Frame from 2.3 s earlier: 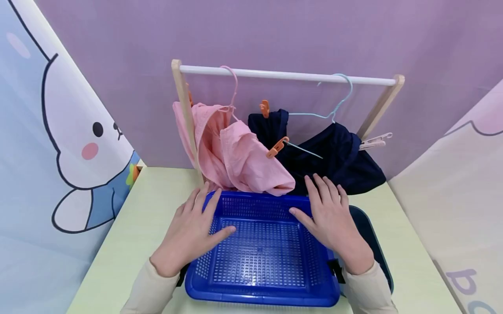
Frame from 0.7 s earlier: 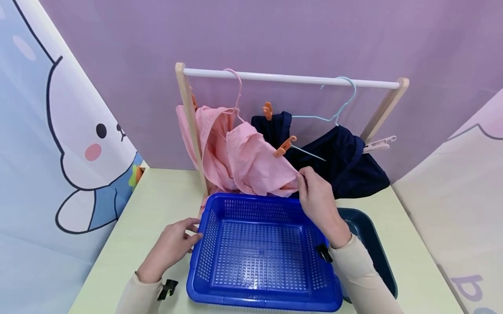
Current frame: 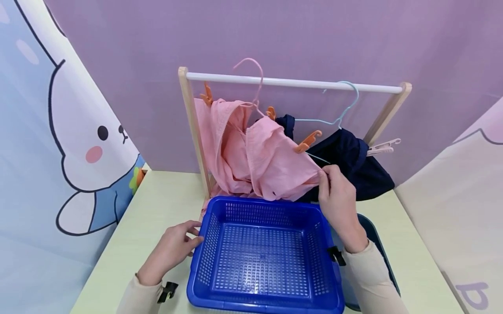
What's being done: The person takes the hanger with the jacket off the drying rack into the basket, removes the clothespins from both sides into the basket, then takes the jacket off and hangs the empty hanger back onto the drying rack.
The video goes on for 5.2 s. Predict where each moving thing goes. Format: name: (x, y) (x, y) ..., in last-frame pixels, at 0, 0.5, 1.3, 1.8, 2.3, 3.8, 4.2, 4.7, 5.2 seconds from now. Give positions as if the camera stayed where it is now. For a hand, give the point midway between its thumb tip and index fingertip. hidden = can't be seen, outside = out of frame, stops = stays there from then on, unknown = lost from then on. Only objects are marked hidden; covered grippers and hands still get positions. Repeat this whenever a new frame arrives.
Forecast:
pink jacket: (253, 156) (265, 163) (272, 185) (267, 191) (258, 214) (257, 221) stops
pink hanger: (255, 105) (273, 114) (272, 170) (283, 180) (274, 208) (272, 221) stops
orange clothespin: (307, 142) (334, 155) (357, 197) (362, 203) (342, 231) (331, 242) (331, 241) (340, 236) (356, 218)
orange clothespin: (207, 95) (217, 102) (202, 157) (200, 184) (204, 231) (212, 242) stops
left hand: (200, 233) (196, 220) (189, 152) (181, 190) (188, 242) (195, 254) stops
right hand: (320, 172) (346, 185) (371, 207) (373, 219) (360, 252) (340, 245) (336, 244) (346, 240) (355, 222)

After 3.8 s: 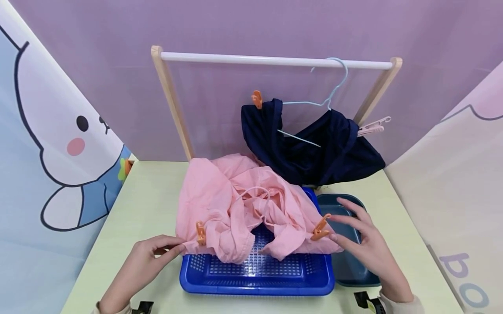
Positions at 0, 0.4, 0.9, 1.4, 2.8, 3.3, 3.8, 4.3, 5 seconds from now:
pink jacket: (248, 209) (247, 209) (247, 209) (248, 209) (248, 209) (248, 209) (246, 209) (237, 199) (253, 200)
orange clothespin: (321, 228) (320, 227) (330, 222) (345, 202) (326, 221) stops
right hand: (330, 230) (326, 229) (337, 224) (345, 206) (335, 211) (330, 206) (302, 214) (227, 240) (198, 238)

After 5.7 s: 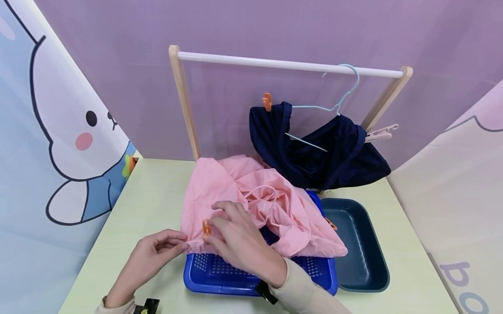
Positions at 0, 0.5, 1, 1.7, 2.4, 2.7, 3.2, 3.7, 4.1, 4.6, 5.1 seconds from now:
pink jacket: (259, 201) (260, 200) (240, 203) (253, 209) (252, 210) (252, 210) (252, 210) (253, 209) stops
orange clothespin: (207, 229) (207, 230) (257, 228) (348, 207) (356, 216) (350, 219) stops
left hand: (186, 243) (184, 241) (185, 242) (186, 242) (185, 242) (185, 242) (185, 244) (193, 242) (203, 239) (224, 232) (231, 228)
right hand: (204, 234) (205, 234) (256, 234) (345, 212) (350, 220) (351, 218) (327, 234) (319, 243) (317, 243) (315, 241) (317, 236)

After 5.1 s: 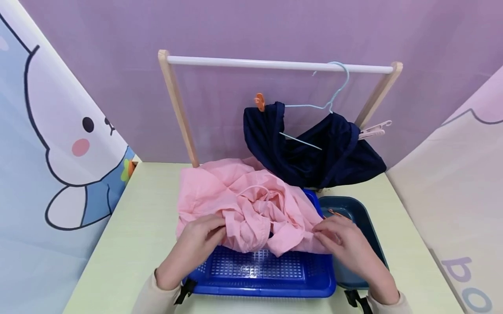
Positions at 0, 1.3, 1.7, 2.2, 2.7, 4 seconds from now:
pink hanger: (262, 209) (260, 210) (251, 210) (235, 206) (225, 201) (220, 199)
left hand: (227, 229) (222, 225) (210, 222) (196, 218) (188, 215) (183, 215)
right hand: (313, 235) (288, 232) (294, 232) (315, 229) (329, 228) (313, 232)

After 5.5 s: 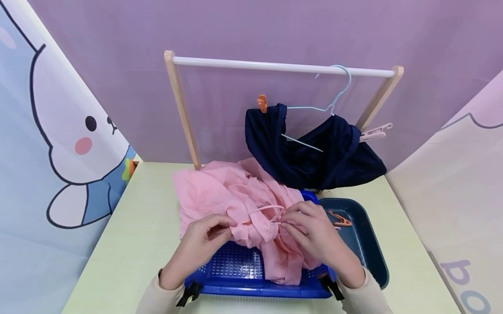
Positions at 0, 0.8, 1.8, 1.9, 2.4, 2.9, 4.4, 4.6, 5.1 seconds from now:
pink jacket: (243, 209) (249, 214) (243, 220) stops
pink hanger: (277, 221) (300, 218) (334, 210) (338, 207) (349, 190) (323, 166) (239, 101) (236, 104) (233, 106)
left hand: (231, 229) (208, 227) (183, 247) (183, 250) (184, 255) stops
right hand: (280, 226) (304, 220) (344, 211) (351, 209) (363, 192) (335, 172) (246, 108) (242, 110) (241, 114)

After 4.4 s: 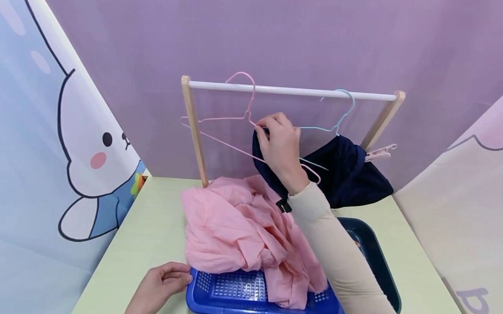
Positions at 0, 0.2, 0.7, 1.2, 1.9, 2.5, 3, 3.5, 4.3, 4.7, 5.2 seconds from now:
pink jacket: (248, 235) (248, 235) (248, 235) (248, 235) (248, 235) (248, 235) (238, 233) (243, 232) (266, 236) stops
right hand: (255, 125) (251, 128) (249, 131) (252, 137) (242, 193) (218, 198) (210, 199) (222, 196) (281, 247) (286, 264) (284, 258)

